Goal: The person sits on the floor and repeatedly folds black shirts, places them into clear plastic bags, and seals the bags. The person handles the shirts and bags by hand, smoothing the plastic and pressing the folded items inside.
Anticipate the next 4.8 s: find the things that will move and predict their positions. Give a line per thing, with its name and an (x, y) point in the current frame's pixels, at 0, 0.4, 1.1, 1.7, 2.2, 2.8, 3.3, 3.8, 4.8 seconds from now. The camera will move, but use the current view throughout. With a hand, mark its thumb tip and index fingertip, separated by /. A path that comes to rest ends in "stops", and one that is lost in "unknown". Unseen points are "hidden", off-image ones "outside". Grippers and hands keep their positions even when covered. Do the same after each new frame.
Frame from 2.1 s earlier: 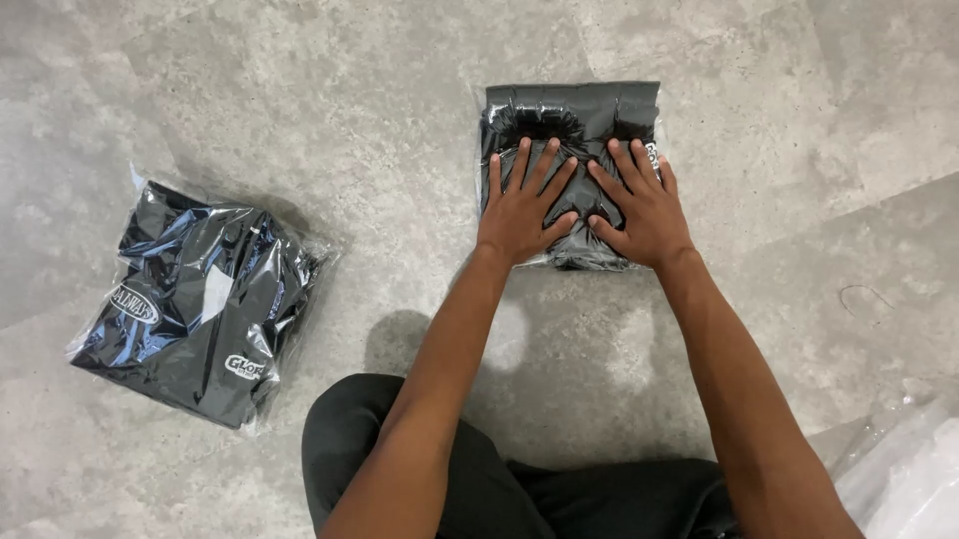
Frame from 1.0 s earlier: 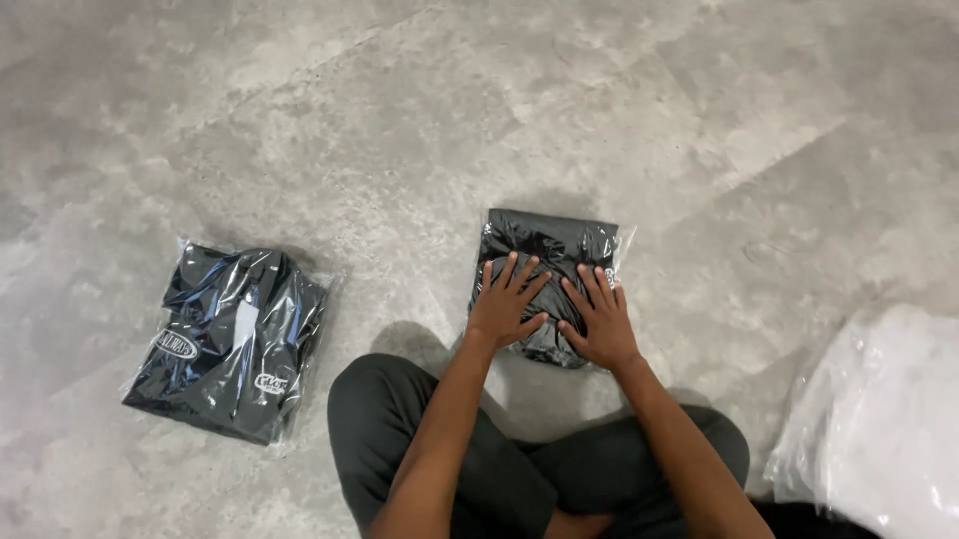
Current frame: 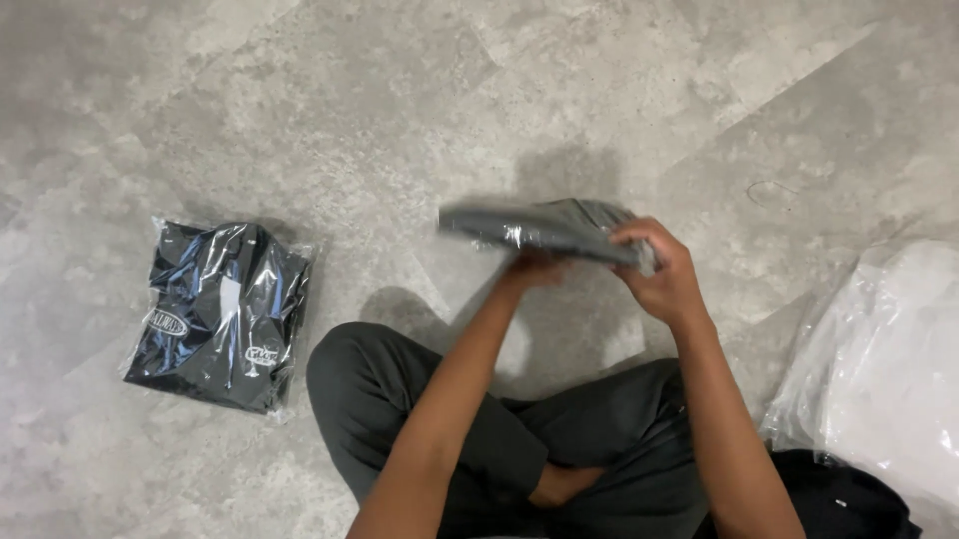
black shirt sealed in clear plastic: (542, 234) (576, 245) (575, 243) (576, 257) (540, 228) (169, 299) (232, 298) stops
left hand: (559, 255)/(565, 260) (486, 223)/(489, 234) (563, 253)/(569, 216) (536, 248)/(539, 210) (474, 211)/(454, 189) (83, 269)/(78, 270) (172, 302)/(165, 291) (152, 250)/(137, 225) outside/(786, 532)
right hand: (605, 257)/(609, 237) (643, 315)/(624, 298) (571, 246)/(585, 209) (607, 243)/(627, 209) (576, 228)/(590, 219) (219, 286)/(237, 284) (273, 321)/(296, 318) (235, 295)/(235, 257) outside

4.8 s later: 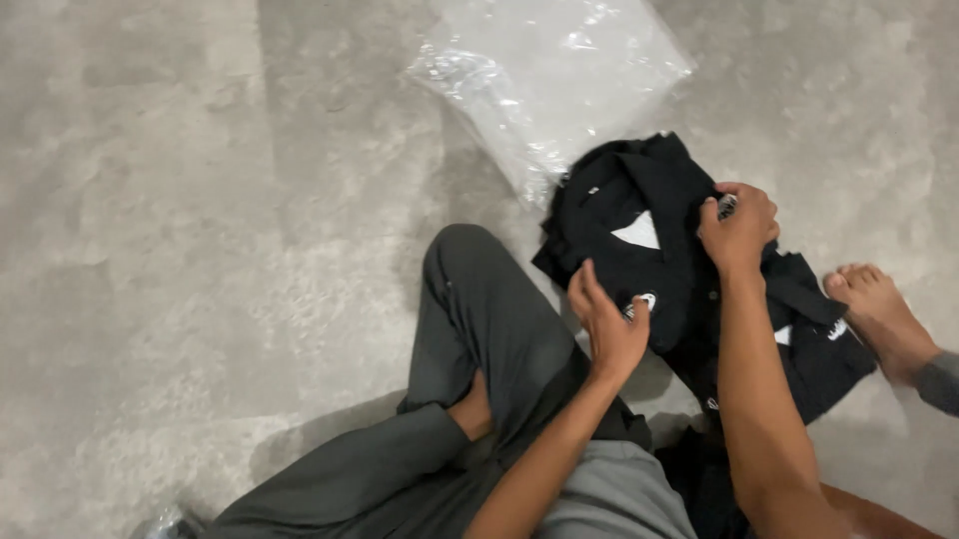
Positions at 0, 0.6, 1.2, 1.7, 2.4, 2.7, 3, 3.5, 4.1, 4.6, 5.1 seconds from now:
folded black collared shirt with logos: (647, 247) (658, 255) (504, 235) (255, 283) (245, 306) (248, 299) (248, 299) (248, 299) (248, 299) (248, 299) (260, 299)
clear plastic bag: (550, 75) (550, 75) (550, 75) (550, 75) (550, 75) (550, 75) (550, 48) (357, 142) (272, 323) (249, 337) (229, 354)
left hand: (638, 302)/(588, 259) (617, 291)/(566, 285) (455, 274)/(416, 250) (223, 343)/(185, 337) (309, 280)/(280, 268) (487, 182)/(485, 166) (506, 180)/(482, 162) (304, 257)/(286, 241) (176, 423)/(176, 398) (224, 348)/(198, 343) (240, 362)/(240, 358)
right hand: (711, 200)/(718, 191) (711, 218)/(731, 249) (549, 201)/(554, 174) (267, 231)/(265, 213) (389, 170)/(382, 155) (498, 145)/(508, 113) (476, 123)/(476, 112) (306, 166)/(298, 153) (284, 257)/(297, 225) (282, 258)/(312, 228) (258, 295)/(293, 268)

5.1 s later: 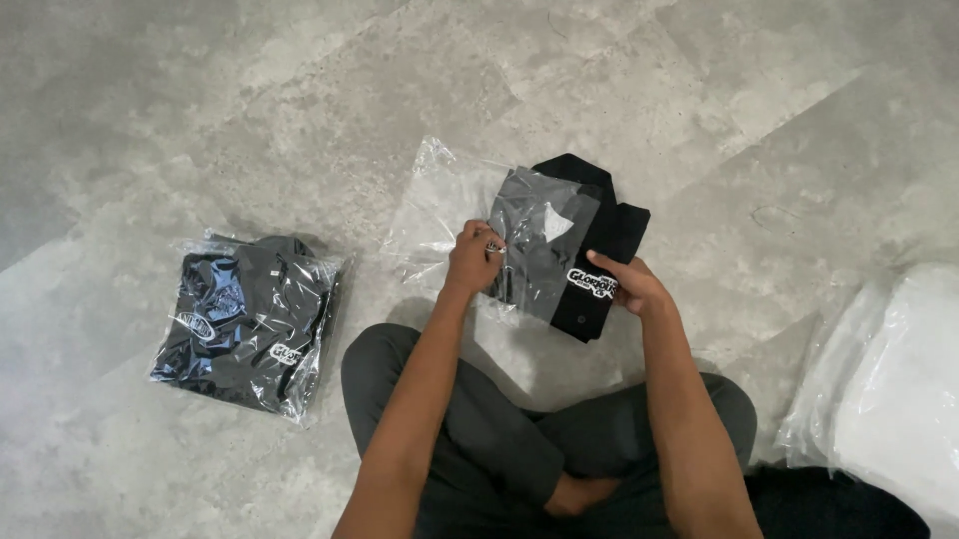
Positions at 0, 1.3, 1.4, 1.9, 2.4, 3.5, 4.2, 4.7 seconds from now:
folded black collared shirt with logos: (569, 247) (653, 234) (649, 229) (624, 243) (600, 258) (633, 270) (687, 254) (572, 317)
clear plastic bag: (487, 232) (452, 226) (450, 224) (451, 222) (451, 222) (463, 193) (534, 199) (531, 189)
left hand: (495, 251)/(499, 249) (482, 248)/(472, 236) (489, 247)/(477, 227) (562, 279)/(577, 242) (543, 257)/(554, 235) (514, 260)/(511, 240) (534, 265)/(543, 258) (524, 256)/(535, 244)
right hand: (584, 251)/(599, 254) (690, 237)/(697, 265) (655, 262)/(690, 253) (666, 255)/(682, 209) (564, 298)/(599, 239) (623, 304)/(639, 241) (656, 294)/(676, 258) (567, 335)/(585, 291)

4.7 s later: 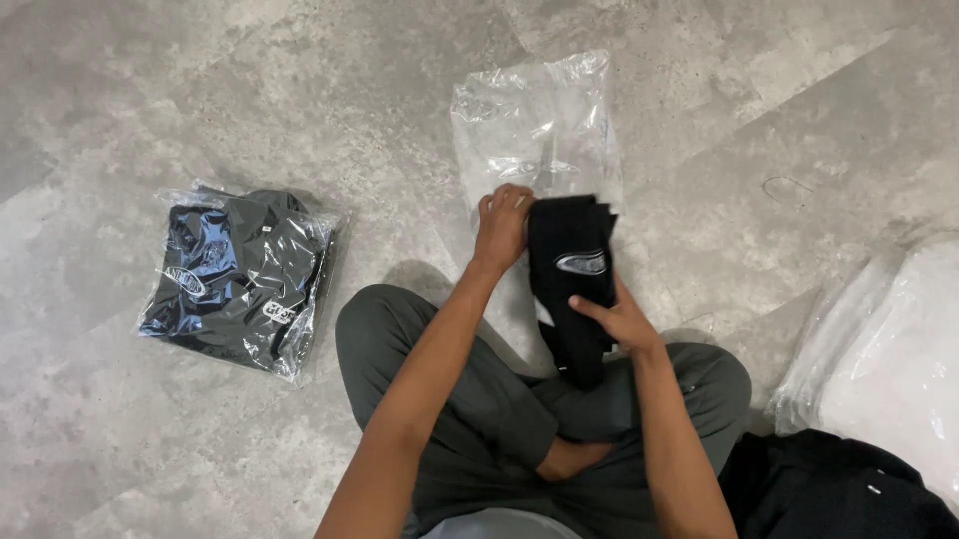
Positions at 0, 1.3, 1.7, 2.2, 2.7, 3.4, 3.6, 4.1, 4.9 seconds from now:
folded black collared shirt with logos: (574, 281) (571, 261) (575, 247) (574, 244) (564, 212) (548, 166) (530, 158) (492, 119) (610, 146)
clear plastic bag: (536, 147) (532, 114) (526, 113) (521, 128) (524, 121) (516, 116) (500, 109) (482, 103) (607, 135)
left hand: (527, 218)/(538, 206) (558, 209)/(570, 205) (559, 229)/(495, 190) (519, 237)/(520, 238) (512, 238)/(511, 237) (517, 231)/(519, 221) (509, 223)/(509, 208) (508, 220)/(501, 202) (559, 237)/(560, 221)
right hand: (568, 299)/(588, 255) (556, 259)/(587, 219) (566, 250)/(594, 208) (568, 244)/(587, 210) (553, 218)/(578, 189) (546, 178)/(572, 127) (537, 174)/(546, 129) (520, 145)/(503, 131) (607, 159)/(647, 106)

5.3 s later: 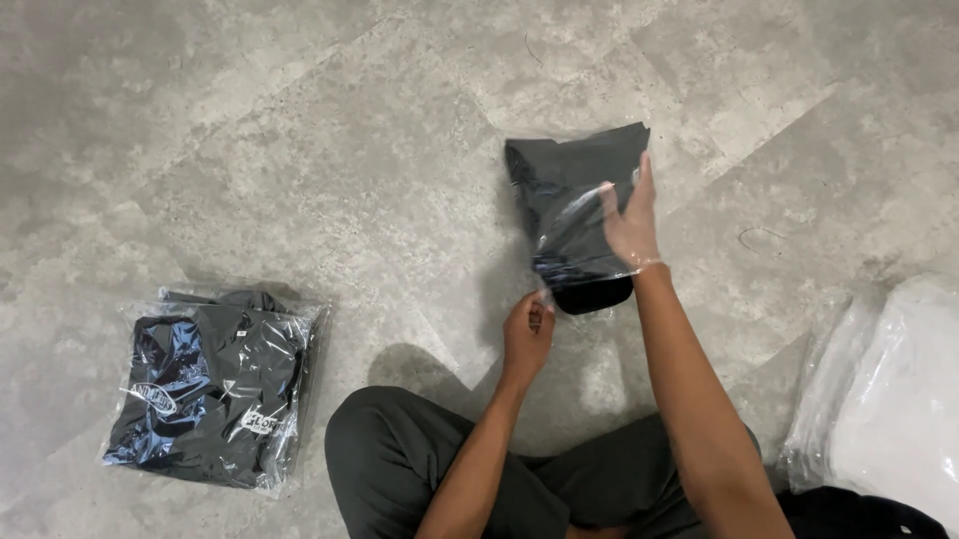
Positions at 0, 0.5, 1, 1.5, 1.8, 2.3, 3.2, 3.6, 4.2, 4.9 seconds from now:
folded black collared shirt with logos: (581, 214) (580, 214) (570, 190) (573, 198) (572, 204) (572, 222) stops
clear plastic bag: (581, 214) (580, 220) (567, 201) (569, 201) (568, 209) (567, 231) (567, 225) stops
left hand: (548, 308)/(545, 293) (529, 319)/(526, 312) (526, 317)/(519, 309) (514, 315)/(517, 310) (508, 317)/(509, 311) (478, 328)/(475, 318) (493, 325)/(500, 319) (505, 318)/(498, 315) (504, 291)/(496, 289) (493, 295)/(469, 285)
right hand: (601, 190)/(639, 160) (538, 259)/(578, 204) (526, 238)/(562, 178) (641, 315)/(648, 286) (658, 296)/(672, 288) (673, 331)/(671, 320) (648, 333)/(654, 334) (655, 323)/(660, 322) (641, 295)/(648, 295) (643, 295)/(660, 300)

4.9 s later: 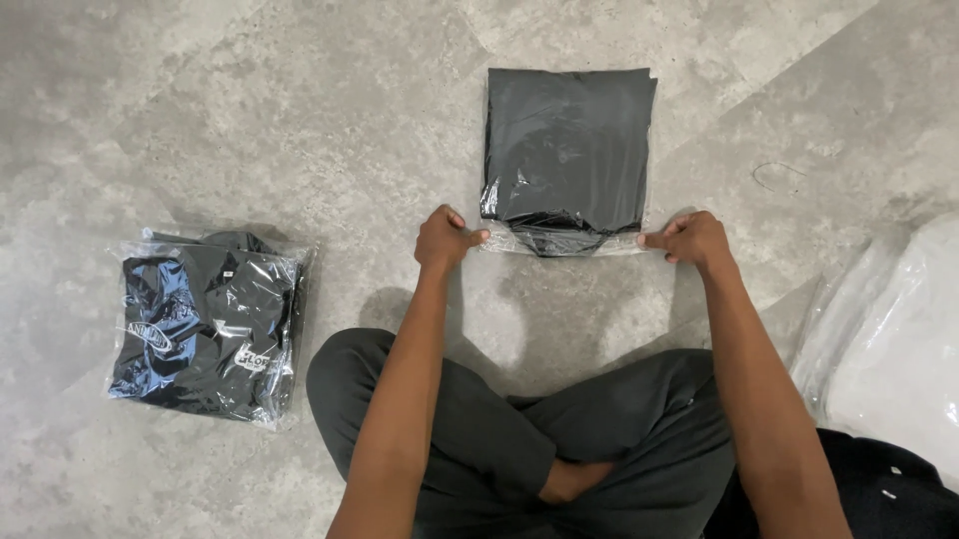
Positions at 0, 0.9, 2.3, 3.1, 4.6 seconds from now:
folded black collared shirt with logos: (566, 156) (566, 156) (566, 156) (566, 156) (558, 220)
clear plastic bag: (566, 160) (570, 165) (570, 165) (570, 165) (558, 220)
left hand: (486, 239)/(462, 229) (568, 224)/(573, 173) (569, 224)/(570, 173) (566, 223)/(568, 175) (577, 299)/(583, 296)
right hand: (644, 241)/(662, 246) (560, 229)/(574, 173) (563, 227)/(570, 174) (563, 227)/(568, 175) (606, 214)/(620, 210)

